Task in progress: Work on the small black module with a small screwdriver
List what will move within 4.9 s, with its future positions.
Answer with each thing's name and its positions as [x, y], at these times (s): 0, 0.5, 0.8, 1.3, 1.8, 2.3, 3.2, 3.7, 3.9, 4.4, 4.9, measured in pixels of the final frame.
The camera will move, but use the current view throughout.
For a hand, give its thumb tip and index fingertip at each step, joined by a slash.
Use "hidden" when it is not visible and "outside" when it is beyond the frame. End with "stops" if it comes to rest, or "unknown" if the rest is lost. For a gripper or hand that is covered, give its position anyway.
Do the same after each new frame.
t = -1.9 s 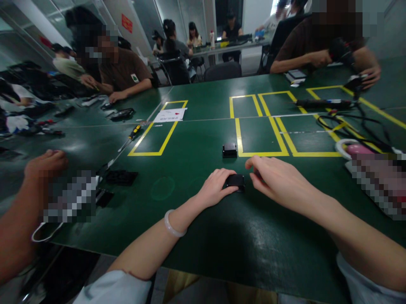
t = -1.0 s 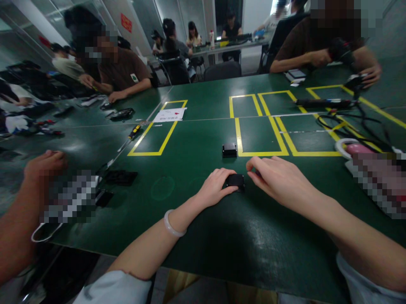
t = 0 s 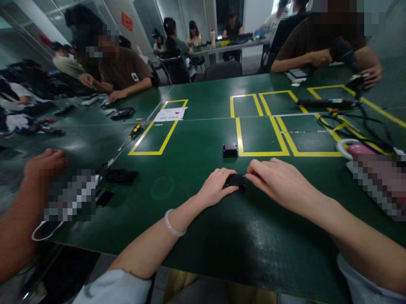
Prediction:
right hand: [247, 177]/[252, 178] [248, 176]/[252, 177] [252, 176]/[249, 171] [248, 175]/[254, 174] [250, 173]/[254, 177] [249, 175]/[253, 176] [253, 173]/[252, 172] [246, 171]/[250, 173] [250, 172]/[249, 170] [247, 171]/[250, 174] [246, 170]/[252, 174]

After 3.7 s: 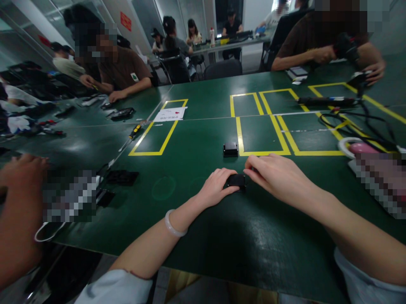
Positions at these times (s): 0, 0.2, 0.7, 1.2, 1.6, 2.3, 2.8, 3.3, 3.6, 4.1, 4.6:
small screwdriver: [252, 169] [252, 169] [252, 169] [253, 169] [253, 169] [258, 168] [257, 168] [258, 168] [260, 166] [261, 169] [259, 171]
right hand: [246, 171]/[251, 173] [251, 172]/[250, 170] [248, 171]/[251, 174] [247, 170]/[253, 174] [249, 173]/[253, 173] [248, 172]/[255, 172] [245, 172]/[252, 174] [256, 165]/[256, 168] [253, 168]/[256, 169] [253, 171]/[258, 173] [251, 175]/[256, 174]

